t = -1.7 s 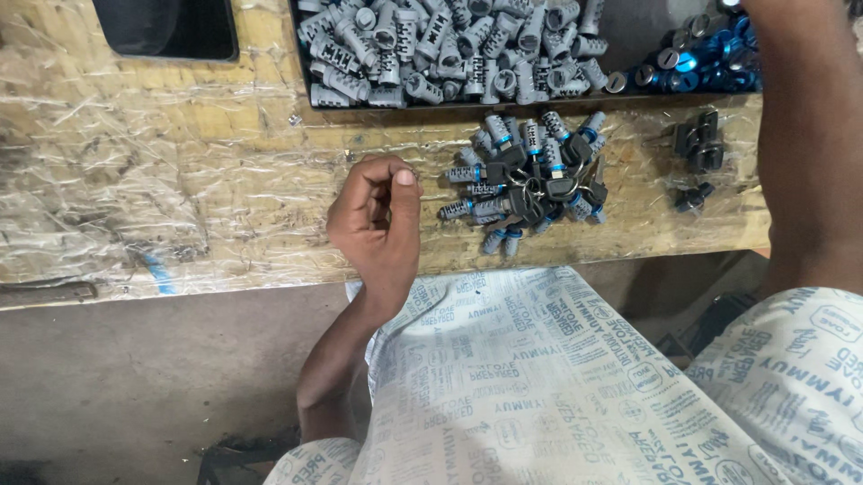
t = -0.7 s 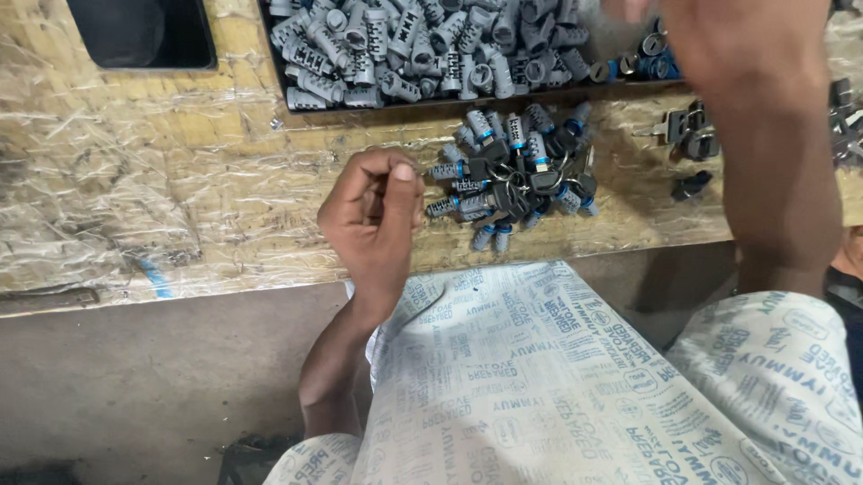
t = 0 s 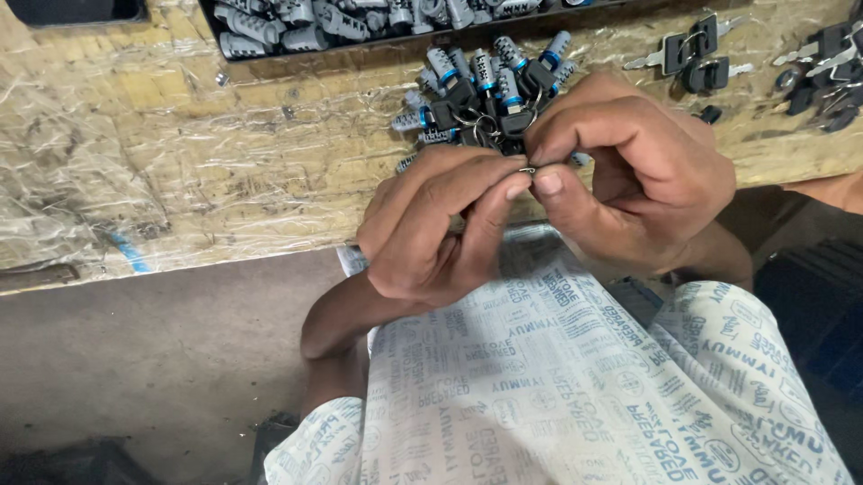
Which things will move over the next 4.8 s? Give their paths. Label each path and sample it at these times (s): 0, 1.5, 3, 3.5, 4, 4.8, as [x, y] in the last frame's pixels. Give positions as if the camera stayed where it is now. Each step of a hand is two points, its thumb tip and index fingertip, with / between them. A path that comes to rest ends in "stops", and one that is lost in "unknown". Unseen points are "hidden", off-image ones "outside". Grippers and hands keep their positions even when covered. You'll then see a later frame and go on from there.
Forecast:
tiny metal lock part: [527, 170] hidden hidden [385, 130] [395, 135] hidden
left hand: [521, 171]/[504, 157] [377, 129]/[393, 135] [442, 148]/[450, 134] [370, 139]/[388, 144] [381, 132]/[406, 136] [476, 160]/[475, 173]

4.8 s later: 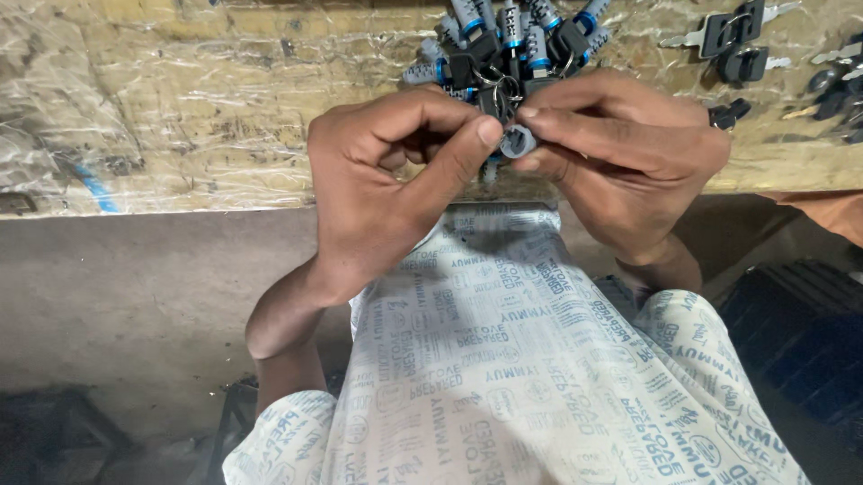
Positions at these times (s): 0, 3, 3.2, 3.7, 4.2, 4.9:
bunch of black keys with grey and blue lock cylinders: [506, 61] [506, 61] [506, 61] [506, 61] [506, 61] [492, 105]
grey lock cylinder: [516, 140] [450, 170] [454, 180] [465, 206] [476, 230] [409, 110]
blue lock cap: hidden hidden [503, 194] [468, 230] [453, 185] [427, 108]
left hand: [491, 127]/[487, 141] [443, 169]/[434, 154] [492, 185]/[479, 172] [464, 226]/[452, 213] [475, 230]/[488, 210] [438, 124]/[428, 96]

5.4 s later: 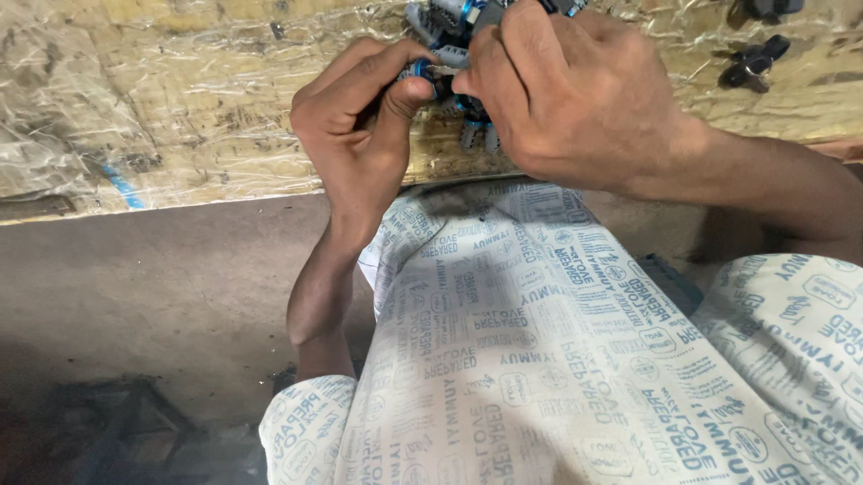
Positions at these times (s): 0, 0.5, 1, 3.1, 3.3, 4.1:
bunch of black keys with grey and blue lock cylinders: [465, 47] [491, 28] [497, 27] hidden hidden hidden
grey lock cylinder: [407, 73] [422, 73] [437, 72] hidden hidden hidden
blue lock cap: [421, 69] [440, 88] [449, 72] hidden hidden hidden
left hand: [434, 77]/[427, 56] [422, 91]/[441, 61] [445, 73]/[449, 47] [451, 78]/[469, 63] [442, 65]/[454, 54] [416, 50]/[431, 55]
right hand: [454, 67]/[503, 30] [458, 70]/[492, 74] [464, 101]/[471, 55] [480, 101]/[461, 59] unknown

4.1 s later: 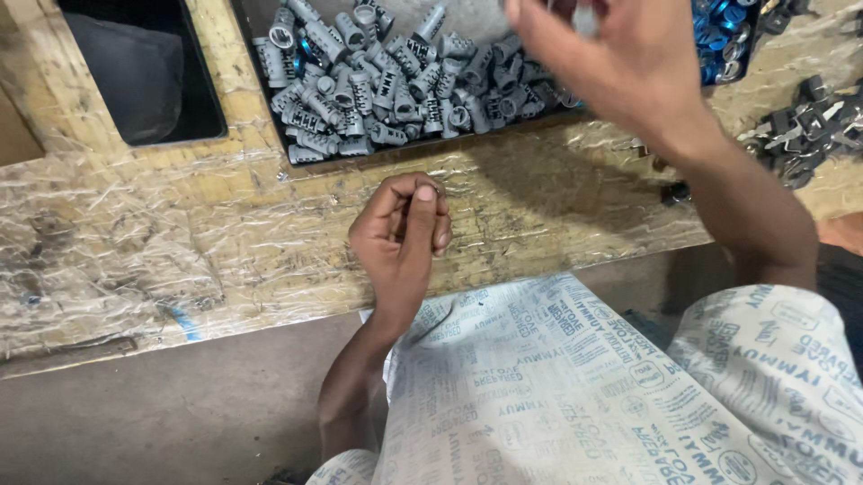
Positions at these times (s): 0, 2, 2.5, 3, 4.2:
left hand: [428, 192]/[439, 195] [476, 201]/[478, 202] [459, 188]/[464, 190] [431, 190]/[440, 196] [493, 214]/[503, 203]

